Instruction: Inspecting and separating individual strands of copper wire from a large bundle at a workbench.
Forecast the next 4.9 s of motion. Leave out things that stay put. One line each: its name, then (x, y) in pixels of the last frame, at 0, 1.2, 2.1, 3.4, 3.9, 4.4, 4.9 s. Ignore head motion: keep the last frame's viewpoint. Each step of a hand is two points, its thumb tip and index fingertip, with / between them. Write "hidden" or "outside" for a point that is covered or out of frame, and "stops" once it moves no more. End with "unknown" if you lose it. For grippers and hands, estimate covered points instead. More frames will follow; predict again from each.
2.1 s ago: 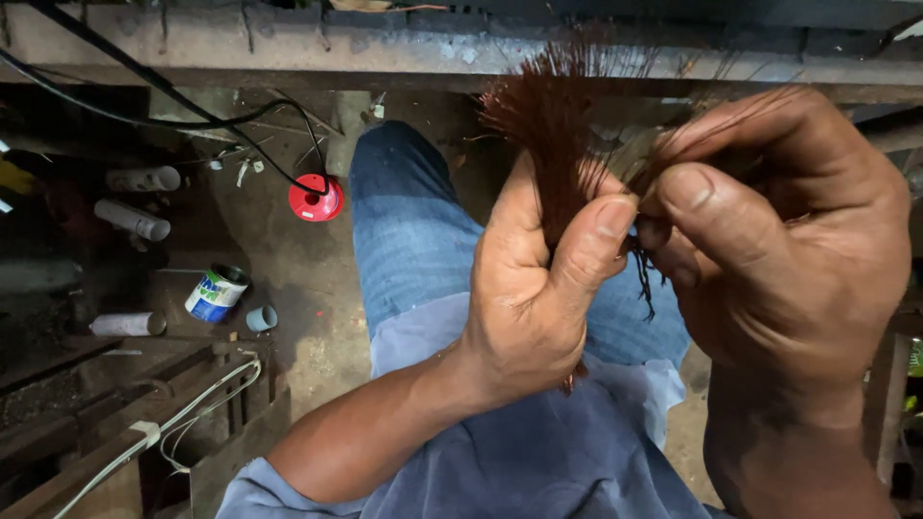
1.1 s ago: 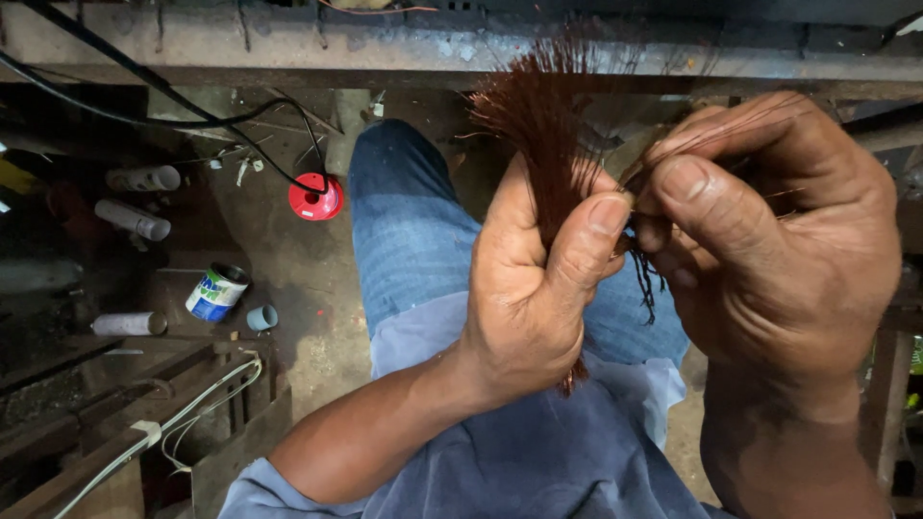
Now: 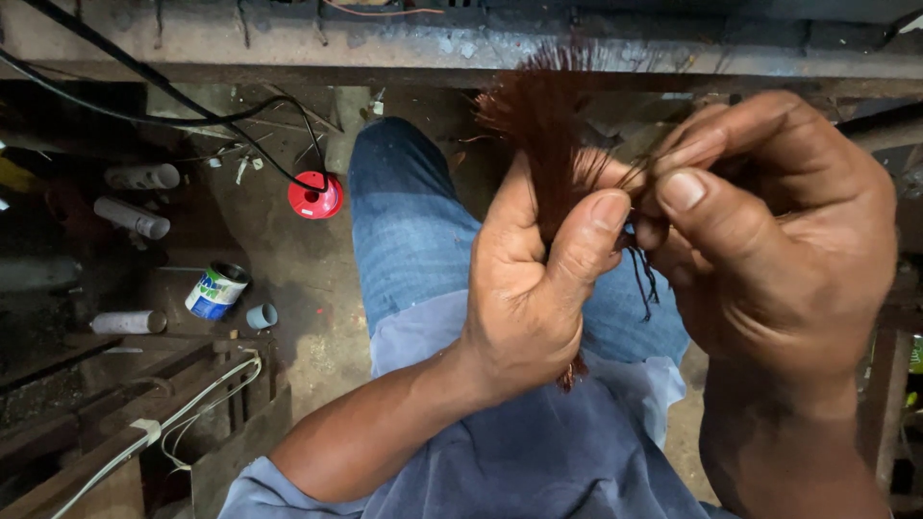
bundle of copper wire strands: (555, 180) (539, 179) (562, 187) (559, 190) (544, 195) (538, 194) (540, 187)
left hand: (613, 217)/(618, 181) (602, 208)/(612, 185) (625, 224)/(621, 215) (614, 226)/(607, 227) (596, 227)/(589, 231) (588, 223)/(582, 228) (592, 216)/(585, 220)
right hand: (682, 182)/(696, 156) (669, 200)/(695, 175) (655, 206)/(673, 211) (648, 222)/(652, 246) (647, 220)/(654, 272) (639, 230)/(622, 256) (630, 238)/(638, 241)

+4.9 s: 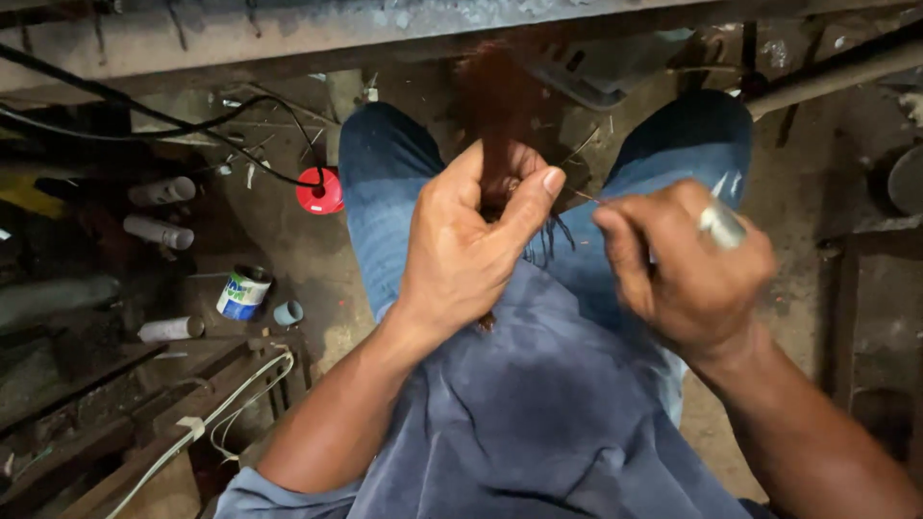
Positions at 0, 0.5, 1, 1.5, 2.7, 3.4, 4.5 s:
bundle of copper wire strands: (496, 161) (493, 157) (487, 154) (486, 160) (506, 169) (530, 171) (497, 175)
left hand: (548, 185)/(543, 191) (546, 174)/(539, 187) (539, 179)/(535, 186) (536, 178)/(534, 188) (550, 193)/(556, 185) (552, 206)/(572, 172) (549, 204)/(562, 187)
right hand: (601, 205)/(611, 206) (613, 182)/(622, 205) (630, 172)/(638, 233) (659, 174)/(634, 207) (560, 173)/(577, 151) (566, 163)/(573, 163) (592, 167)/(602, 142)

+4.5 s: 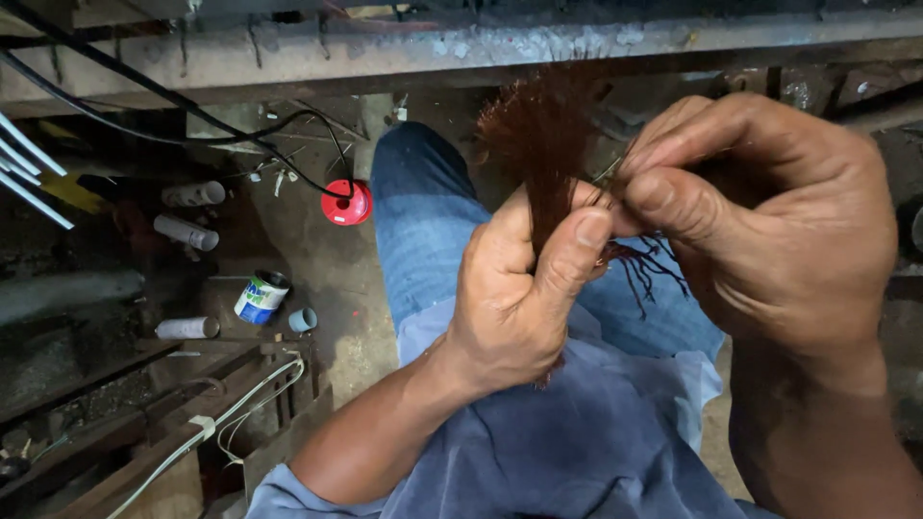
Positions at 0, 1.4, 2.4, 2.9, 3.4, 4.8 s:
bundle of copper wire strands: (549, 199) (536, 200) (531, 202) (525, 197) (518, 193) (530, 196)
left hand: (599, 229)/(609, 214) (594, 221)/(605, 200) (585, 223)/(607, 217) (582, 222)/(604, 213) (566, 210)/(583, 190) (579, 218)/(590, 195)
right hand: (642, 198)/(652, 175) (640, 192)/(665, 150) (681, 151)/(698, 113) (690, 137)/(721, 108) (691, 143)/(718, 112) (667, 152)/(721, 95)

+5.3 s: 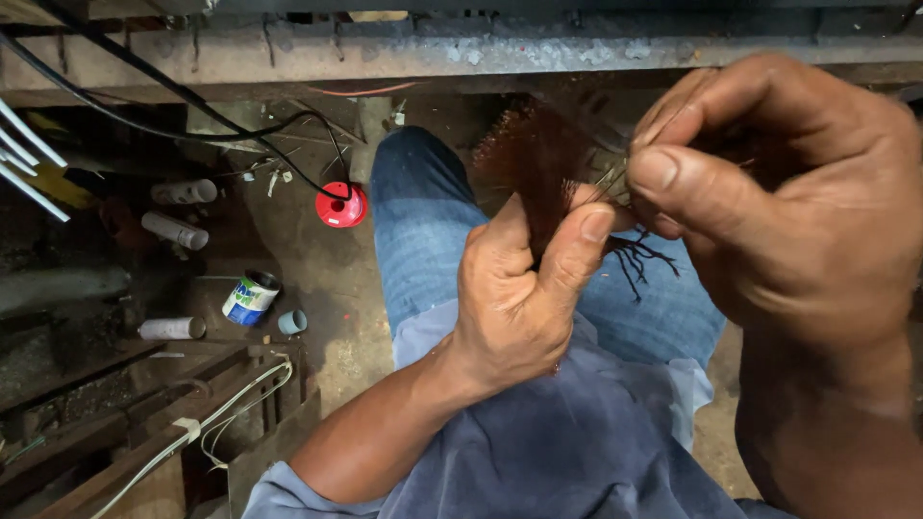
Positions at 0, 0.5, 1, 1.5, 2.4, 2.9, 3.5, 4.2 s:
bundle of copper wire strands: (545, 202) (543, 205) (543, 206) (544, 207) (540, 205) (544, 205) (530, 190) (529, 194)
left hand: (599, 226)/(603, 212) (598, 231)/(604, 207) (595, 233)/(616, 224) (597, 230)/(620, 226) (593, 230)/(617, 222) (596, 224)/(610, 211) (566, 203)/(600, 195) (587, 212)/(587, 219)
right hand: (650, 168)/(675, 147) (670, 171)/(681, 147) (670, 165)/(676, 142) (683, 143)/(703, 115) (685, 144)/(708, 116) (660, 148)/(675, 108) (655, 167)/(678, 134) (626, 211)/(665, 182)

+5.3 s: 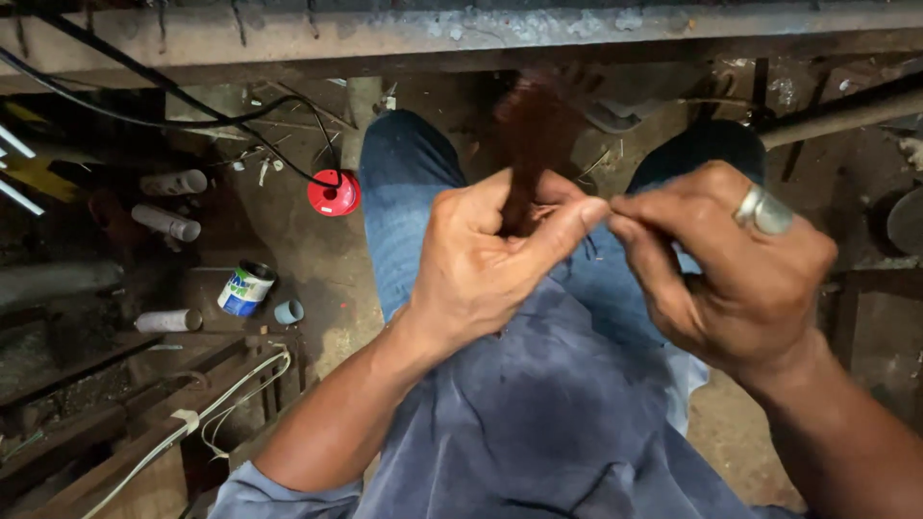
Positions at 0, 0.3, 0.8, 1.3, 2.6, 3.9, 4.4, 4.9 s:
left hand: (590, 219)/(585, 218) (592, 226)/(597, 220) (591, 230)/(592, 226) (585, 225)/(579, 228) (597, 227)/(592, 231) (581, 213)/(573, 224) (570, 212)/(564, 224) (553, 194)/(576, 214)
right hand: (614, 216)/(628, 207) (625, 214)/(623, 233) (618, 233)/(614, 232) (590, 247)/(607, 222) (642, 221)/(644, 255) (623, 225)/(636, 220) (615, 224)/(646, 206) (627, 241)/(635, 227)

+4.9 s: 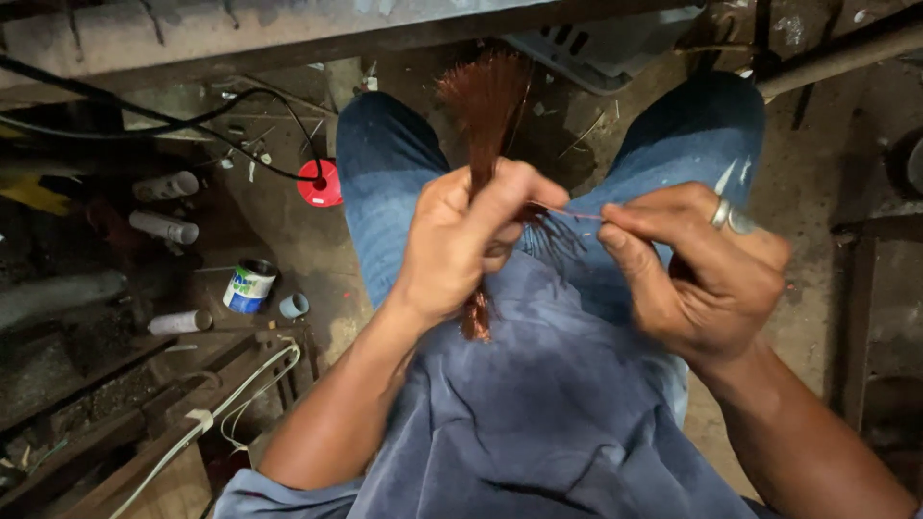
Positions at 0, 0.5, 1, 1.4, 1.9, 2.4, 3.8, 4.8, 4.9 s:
bundle of copper wire strands: (483, 166) (541, 196) (579, 203) (562, 198) (551, 176) (561, 161) (492, 137) (376, 171) (383, 167)
left hand: (523, 180)/(551, 199) (572, 228)/(601, 231) (591, 244)/(616, 263) (581, 237)/(600, 229) (576, 217)/(609, 206) (588, 194)/(621, 208) (527, 162)/(565, 139) (414, 172)/(467, 158) (421, 175)/(464, 153)
right hand: (607, 224)/(614, 209) (650, 177)/(640, 198) (621, 174)/(624, 208) (605, 213)/(611, 188) (621, 173)/(617, 162) (633, 143)/(638, 143) (573, 106)/(572, 92) (478, 122)/(483, 89) (476, 122)/(483, 88)

